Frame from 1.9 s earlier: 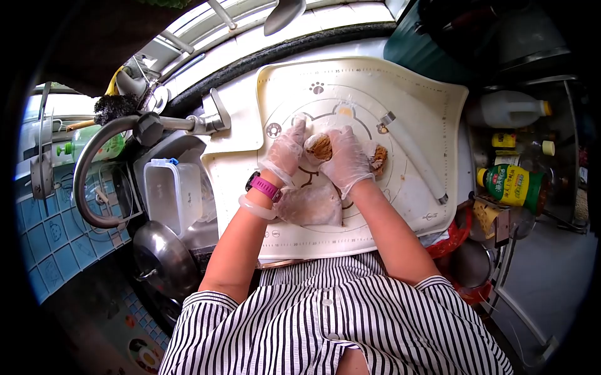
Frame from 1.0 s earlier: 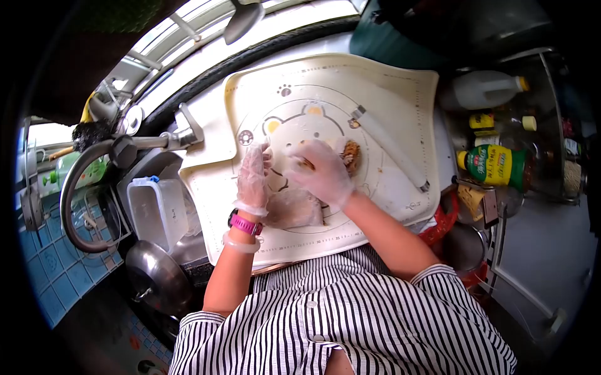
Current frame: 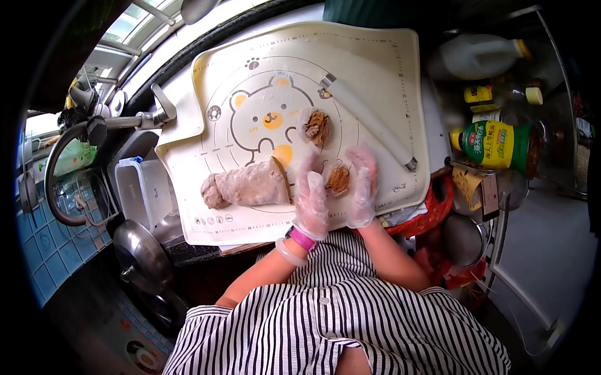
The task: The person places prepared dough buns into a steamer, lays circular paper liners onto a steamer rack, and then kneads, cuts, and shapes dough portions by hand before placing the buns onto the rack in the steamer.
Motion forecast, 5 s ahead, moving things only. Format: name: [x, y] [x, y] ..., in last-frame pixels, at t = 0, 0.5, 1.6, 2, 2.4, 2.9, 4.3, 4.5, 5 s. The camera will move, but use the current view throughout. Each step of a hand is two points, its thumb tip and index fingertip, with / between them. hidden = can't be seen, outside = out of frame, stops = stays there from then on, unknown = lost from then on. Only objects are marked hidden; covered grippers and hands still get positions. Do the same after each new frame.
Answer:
round filled dough bun: [337, 178] [341, 181] [335, 193] [335, 193] [335, 193] [335, 193] [285, 277] hidden hidden
left hand: [314, 175]/[315, 154] [322, 176]/[323, 153] [289, 121]/[294, 101] [290, 116]/[293, 98] [282, 119]/[292, 101] [288, 123]/[293, 106] [295, 292]/[263, 259] [264, 361]/[237, 343] outside
right hand: [360, 171]/[358, 147] [368, 177]/[360, 152] [329, 99]/[310, 96] [337, 97]/[320, 89] [352, 95]/[329, 86] [331, 119]/[329, 96] [313, 243]/[314, 238] [252, 322]/[252, 314] outside

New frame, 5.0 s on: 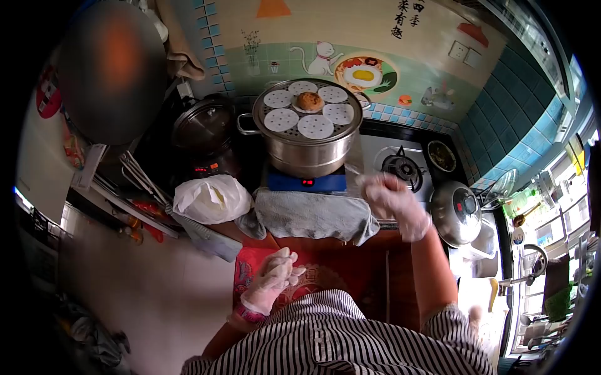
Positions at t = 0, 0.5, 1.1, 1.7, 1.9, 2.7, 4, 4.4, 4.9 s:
round filled dough bun: hidden hidden [258, 112] [286, 115] [279, 112] [280, 115] stops
left hand: [280, 273]/[285, 251] [250, 236]/[246, 221] [274, 118]/[275, 101] [291, 117]/[293, 102] [283, 116]/[287, 89] [271, 121]/[280, 93] [294, 176]/[292, 178] stops
right hand: [371, 193]/[365, 188] [300, 122]/[305, 112] [338, 103]/[335, 102] [350, 115]/[347, 116] [349, 111]/[346, 110] [279, 123]/[277, 106] [311, 180]/[307, 178] [311, 180]/[309, 180] [315, 178]/[316, 178]

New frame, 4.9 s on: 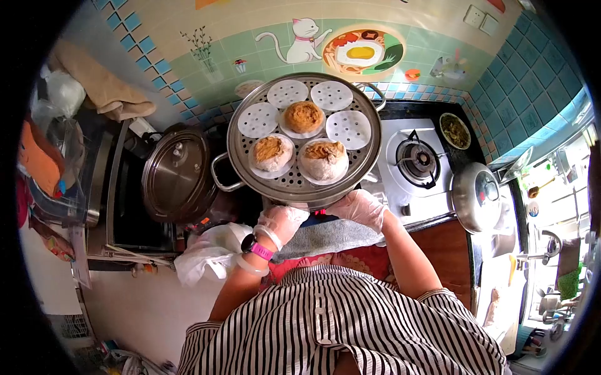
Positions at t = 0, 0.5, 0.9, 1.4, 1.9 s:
left hand: [303, 217]/[303, 214] [324, 238]/[330, 227] [396, 276]/[398, 271] [481, 321]/[500, 309] [488, 317]/[498, 311]
right hand: [331, 213]/[330, 209] [352, 233]/[350, 228] [417, 315]/[417, 310] [485, 324]/[504, 318] [494, 324]/[497, 322]

